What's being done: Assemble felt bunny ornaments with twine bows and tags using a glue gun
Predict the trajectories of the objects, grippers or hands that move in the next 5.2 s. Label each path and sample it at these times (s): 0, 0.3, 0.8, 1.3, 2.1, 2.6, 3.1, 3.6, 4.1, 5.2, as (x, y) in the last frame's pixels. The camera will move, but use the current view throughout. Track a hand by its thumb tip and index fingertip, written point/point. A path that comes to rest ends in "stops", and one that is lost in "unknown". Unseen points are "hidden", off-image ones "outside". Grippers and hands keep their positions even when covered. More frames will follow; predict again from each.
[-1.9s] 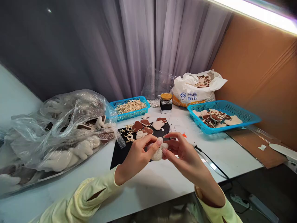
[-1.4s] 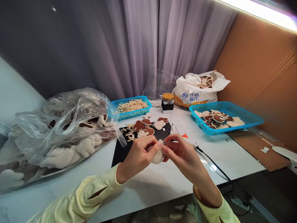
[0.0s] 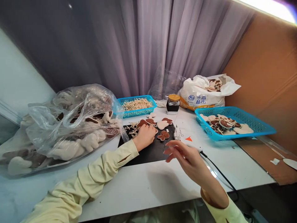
white and brown felt bunny: hidden hidden (158, 165) (160, 160) (159, 161) (160, 162) (159, 160) (157, 163) (155, 164) (146, 148)
left hand: (154, 135)/(154, 133) (150, 123)/(156, 121) (147, 163)/(164, 163) (158, 168)/(162, 167) (158, 166)/(160, 167) (157, 167)/(161, 169) (156, 165)/(159, 163) (156, 165)/(158, 166) (153, 165)/(155, 168) (144, 149)/(145, 151)
right hand: (172, 148)/(167, 149) (175, 151)/(169, 157) (167, 165)/(160, 166) (164, 166)/(158, 170) (163, 165)/(156, 169) (162, 164)/(159, 169) (164, 167)/(162, 162) (163, 168)/(163, 160) (163, 168)/(165, 160) (179, 86)/(176, 87)

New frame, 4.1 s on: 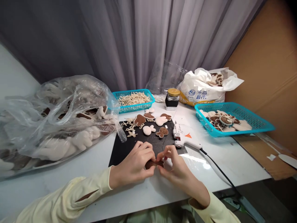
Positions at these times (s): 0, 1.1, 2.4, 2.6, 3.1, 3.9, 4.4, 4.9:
white and brown felt bunny: (154, 164) (145, 148) (182, 142) (190, 149) (188, 160) (166, 147) (173, 143) (177, 149)
left hand: (151, 164)/(153, 167) (142, 147)/(142, 150) (179, 141)/(184, 144) (188, 150)/(190, 152) (182, 160)/(188, 163) (181, 154)/(180, 154) (173, 142)/(177, 145) (179, 155)/(182, 154)
right hand: (161, 167)/(164, 159) (178, 79)/(175, 81) (214, 200)/(194, 195) (204, 204)/(197, 210) (220, 141)/(221, 177) (175, 157)/(187, 173) (201, 156)/(204, 175) (175, 131)/(180, 147)

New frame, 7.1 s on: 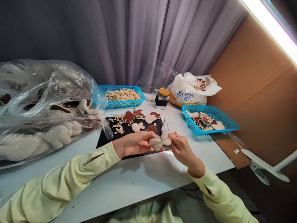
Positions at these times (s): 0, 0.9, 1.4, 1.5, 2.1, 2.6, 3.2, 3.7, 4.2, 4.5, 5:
white and brown felt bunny: (160, 142) (162, 145) (162, 149) (163, 150) (164, 152) (163, 152) (162, 147) (164, 150) (163, 152) (162, 151) (163, 144)
left hand: (161, 139)/(163, 144) (163, 142)/(164, 145) (166, 150)/(166, 150) (168, 149)/(166, 152) (167, 153)/(168, 148) (168, 156)/(168, 148) (166, 146)/(165, 146) (168, 155)/(167, 148) (168, 152)/(164, 148) (169, 153)/(161, 145) (166, 139)/(164, 139)
right hand: (169, 138)/(172, 148) (167, 159)/(173, 171) (164, 139)/(168, 149) (168, 142)/(169, 152) (183, 147)/(179, 158) (174, 131)/(171, 148) (175, 159)/(171, 166) (169, 139)/(169, 149) (168, 139)/(171, 151) (166, 140)/(169, 151) (165, 152)/(171, 165)

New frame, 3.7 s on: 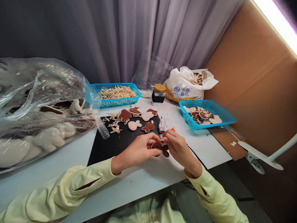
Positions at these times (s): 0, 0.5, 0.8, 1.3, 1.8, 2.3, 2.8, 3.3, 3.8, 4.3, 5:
white and brown felt bunny: (161, 148) (159, 150) (159, 149) (159, 142) (158, 142) (157, 142) (157, 142) (154, 142) (153, 143) (152, 142) (157, 142)
left hand: (165, 153)/(163, 145) (165, 149)/(161, 146) (165, 151)/(157, 144) (162, 137)/(160, 137) (161, 139)/(163, 142) (160, 139)/(162, 141) (157, 138)/(160, 141) (154, 145)/(153, 143) (154, 148)/(155, 145) (153, 148)/(156, 143) (154, 135)/(156, 141)
right hand: (165, 137)/(166, 146) (164, 137)/(168, 148) (163, 138)/(166, 149) (161, 150)/(168, 162) (175, 129)/(169, 139) (162, 148)/(163, 157) (163, 147)/(166, 143) (165, 146)/(162, 146) (163, 142)/(159, 141) (163, 142)/(162, 146) (162, 138)/(164, 142)

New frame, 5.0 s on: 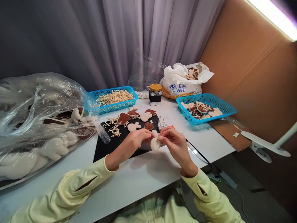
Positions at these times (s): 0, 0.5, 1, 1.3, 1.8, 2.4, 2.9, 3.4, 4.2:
white and brown felt bunny: (155, 142) (158, 141) (154, 142) (153, 140) (151, 135) (142, 139) (141, 142) (123, 115) (132, 136)
left hand: (152, 136)/(154, 141) (158, 140)/(156, 148) (152, 135)/(146, 147) (158, 143)/(155, 145) (152, 132)/(152, 140) (134, 141)/(142, 141) (135, 142)/(138, 145) (128, 116)/(125, 121) (134, 133)/(139, 142)
right hand: (159, 137)/(162, 141) (162, 135)/(165, 140) (160, 138)/(162, 142) (160, 137)/(162, 141) (161, 136)/(163, 141) (133, 119)/(136, 125) (127, 133)/(129, 135) (123, 133)/(127, 135) (147, 139)/(140, 142)

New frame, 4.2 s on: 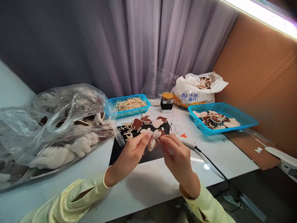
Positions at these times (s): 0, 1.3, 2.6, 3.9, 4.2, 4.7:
white and brown felt bunny: (151, 138) (159, 122) stops
brown-backed felt bunny: (137, 125) (137, 125) (159, 147) (160, 157) (158, 155) (161, 156)
left hand: (151, 135)/(154, 144) (138, 121)/(136, 121) (142, 151)/(143, 150) (159, 160)/(161, 163) stops
right hand: (162, 142)/(156, 144) (172, 152)/(168, 155) (164, 156)/(164, 152) (164, 157)/(160, 165) (164, 158)/(158, 162) (164, 157)/(160, 164)

